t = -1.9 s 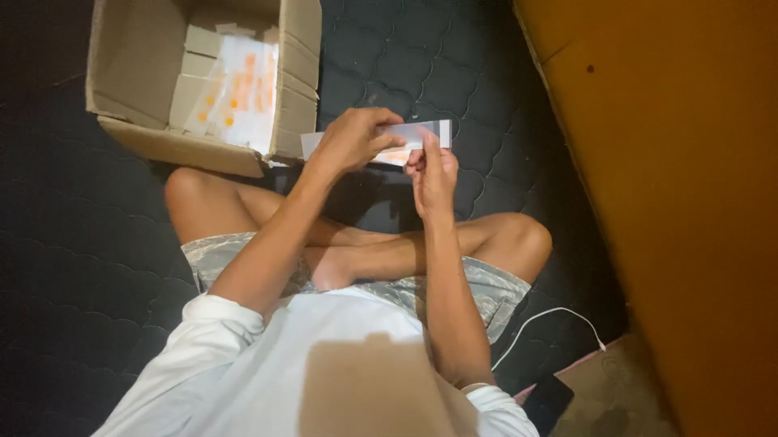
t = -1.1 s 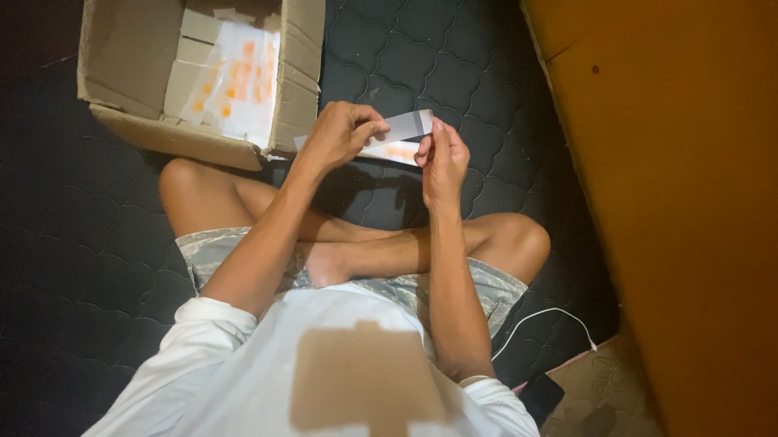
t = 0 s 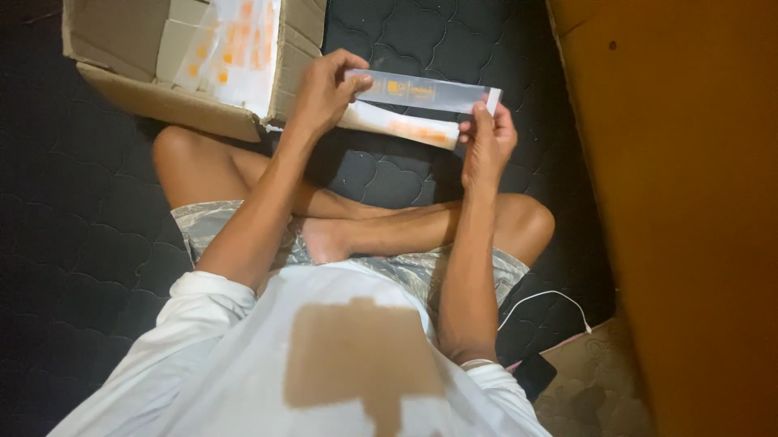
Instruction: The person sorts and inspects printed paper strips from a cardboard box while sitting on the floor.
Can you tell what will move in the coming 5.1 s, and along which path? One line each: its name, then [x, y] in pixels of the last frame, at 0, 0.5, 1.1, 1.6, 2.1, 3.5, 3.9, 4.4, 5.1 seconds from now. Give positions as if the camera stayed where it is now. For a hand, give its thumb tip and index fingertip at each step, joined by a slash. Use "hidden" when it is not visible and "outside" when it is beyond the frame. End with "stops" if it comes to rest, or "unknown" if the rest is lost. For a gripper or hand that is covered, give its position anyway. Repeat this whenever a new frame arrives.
translucent strip with orange print: [421, 91] [442, 82] [410, 77] [409, 130] [402, 128] [391, 123] stops
translucent strip with orange print: hidden hidden hidden hidden hidden hidden [271, 30] [359, 76] [405, 94]
left hand: [369, 78]/[367, 73] [394, 103]/[394, 103] [400, 124]/[385, 126] [395, 144]/[401, 110] [381, 131]/[383, 111] [289, 98]/[277, 93] [260, 72]/[259, 75] [347, 78]/[358, 82] [359, 94]/[365, 88]
right hand: [478, 104]/[481, 98] [462, 107]/[466, 93] [416, 90]/[414, 77] [432, 132]/[428, 122] [411, 150]/[416, 107] [308, 92]/[332, 50] [291, 90]/[314, 42] [420, 67]/[381, 53] [460, 109]/[467, 108]

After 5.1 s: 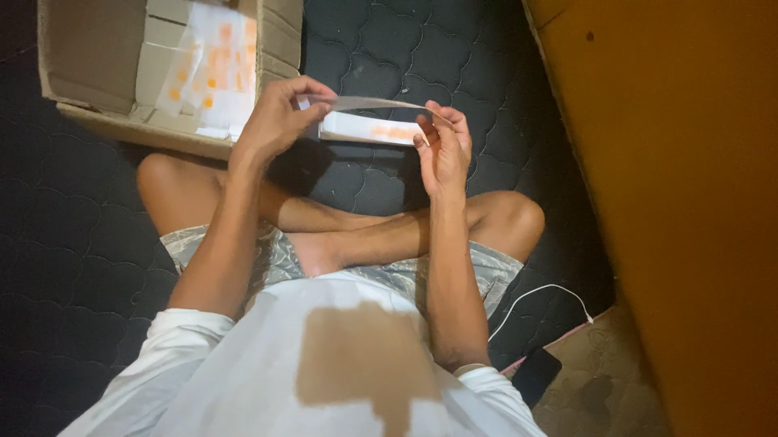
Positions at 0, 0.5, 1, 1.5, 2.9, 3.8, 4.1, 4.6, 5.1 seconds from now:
translucent strip with orange print: [377, 103] [370, 104] [376, 130] [375, 151] [401, 127] [382, 117] [387, 122] [381, 121] [388, 123]
left hand: [330, 107]/[335, 101] [305, 104]/[329, 92] [313, 107]/[364, 71] [400, 130]/[397, 144] [347, 109]/[349, 110] [368, 145]/[362, 144] [368, 110]/[371, 146] [323, 97]/[331, 125] [332, 103]/[343, 103]
right hand: [433, 114]/[441, 112] [427, 118]/[434, 100] [440, 113]/[431, 114] [415, 113]/[412, 108] [367, 119]/[358, 112] [434, 119]/[425, 118] [438, 124]/[427, 122] [433, 122]/[421, 123] [423, 126]/[412, 136]

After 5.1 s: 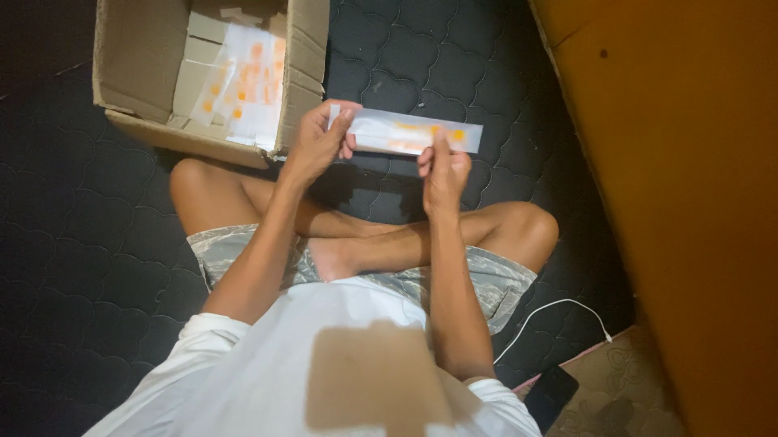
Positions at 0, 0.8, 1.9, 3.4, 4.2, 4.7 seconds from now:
left hand: [353, 110]/[363, 110] [361, 102]/[354, 65] [357, 110]/[363, 111] [353, 121]/[354, 115] [352, 118]/[351, 101] [353, 118]/[352, 106]
right hand: [438, 133]/[427, 142] [462, 134]/[452, 137] [467, 133]/[460, 132] [466, 130]/[457, 122] [464, 129]/[458, 120] [473, 130]/[460, 120]

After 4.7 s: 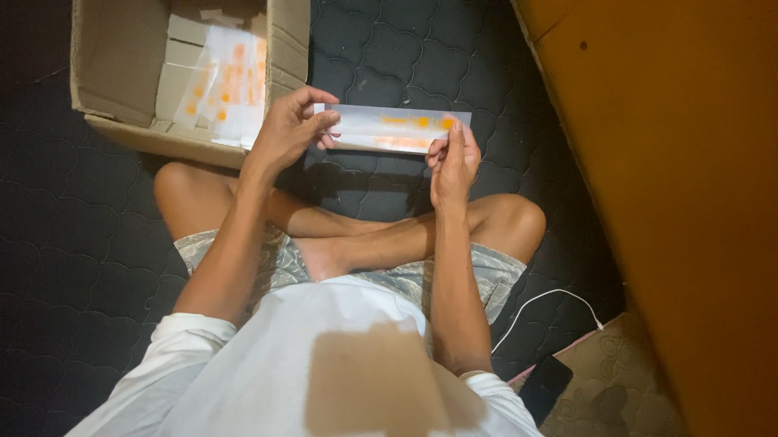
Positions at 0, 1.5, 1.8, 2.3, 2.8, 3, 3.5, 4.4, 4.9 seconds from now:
translucent strip with orange print: [393, 124] [370, 110] [382, 119] [373, 140] [369, 149] [375, 142] [395, 118] [387, 130] [390, 117]
left hand: [339, 116]/[338, 103] [377, 86]/[379, 83] [373, 88]/[379, 68] [387, 127]/[390, 112] [391, 132]/[395, 132] [368, 146]/[372, 145] [336, 100]/[340, 111] [326, 119]/[333, 124] [375, 114]/[376, 124]
right hand: [459, 124]/[446, 114] [373, 129]/[385, 99] [393, 119]/[382, 132] [402, 121]/[401, 111] [388, 120]/[385, 107] [439, 111]/[431, 104] [446, 121]/[448, 110] [441, 119]/[432, 119] [407, 122]/[412, 120]

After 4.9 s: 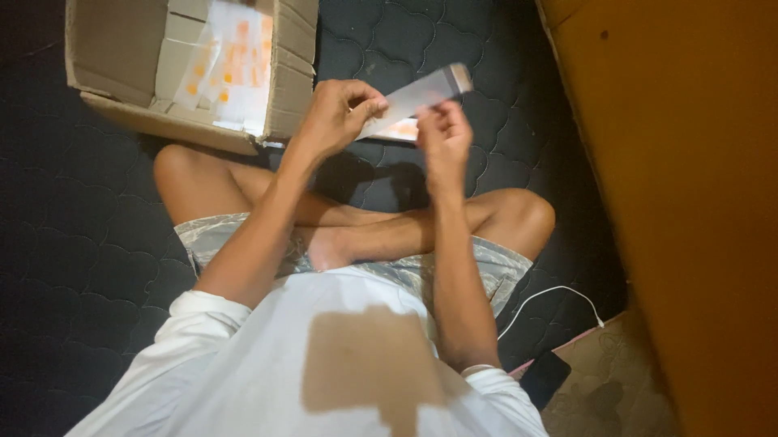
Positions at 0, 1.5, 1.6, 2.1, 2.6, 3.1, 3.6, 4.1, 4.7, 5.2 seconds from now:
translucent strip with orange print: [401, 104] [393, 127] [392, 125] [397, 132] stops
translucent strip with orange print: hidden hidden hidden hidden hidden [244, 57] outside [411, 131] [406, 123] [403, 119]
left hand: [385, 101]/[386, 112] [363, 142]/[365, 97] [357, 137]/[358, 109] [256, 19]/[261, 31] [285, 108]/[259, 92] [257, 99]/[249, 95] [219, 10]/outside [376, 137]/[384, 127] [368, 109]/[361, 99] [354, 105]/[348, 89]
right hand: [419, 110]/[424, 108] [419, 146]/[428, 110] [424, 147]/[423, 118] [320, 93]/[331, 52] [279, 114]/[296, 56] [274, 110]/[287, 46] [293, 103]/[318, 51] [433, 127]/[429, 122] [448, 129]/[442, 125] [452, 125]/[448, 120]

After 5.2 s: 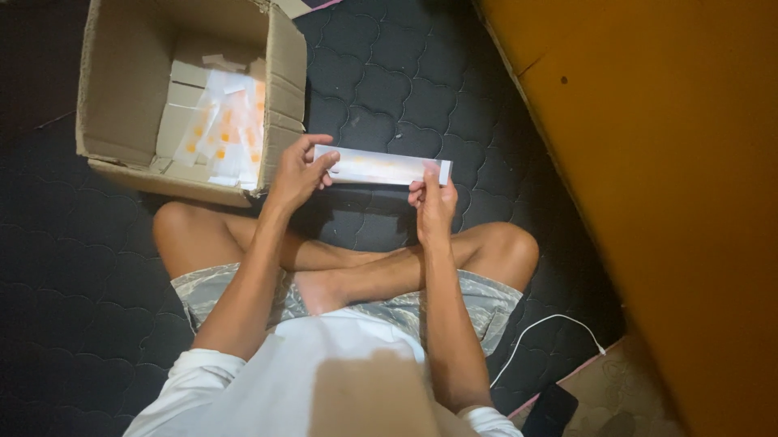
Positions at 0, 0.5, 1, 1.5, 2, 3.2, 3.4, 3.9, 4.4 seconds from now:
translucent strip with orange print: [382, 166] [386, 166] [381, 170] [388, 180] [381, 182] [388, 177] [390, 177] [389, 178] [408, 183]
left hand: [336, 156]/[330, 143] [334, 148]/[336, 144] [331, 167]/[337, 171] [392, 178]/[386, 174] [370, 184]/[373, 190] [337, 169]/[339, 169] [340, 168]/[342, 167] [338, 168]/[341, 170] [358, 175]/[362, 176]
right hand: [427, 169]/[424, 165] [435, 166]/[432, 160] [439, 168]/[433, 172] [403, 175]/[398, 168] [419, 172]/[418, 164] [410, 171]/[408, 163] [412, 171]/[409, 164] [409, 171]/[406, 164] [365, 183]/[365, 183]

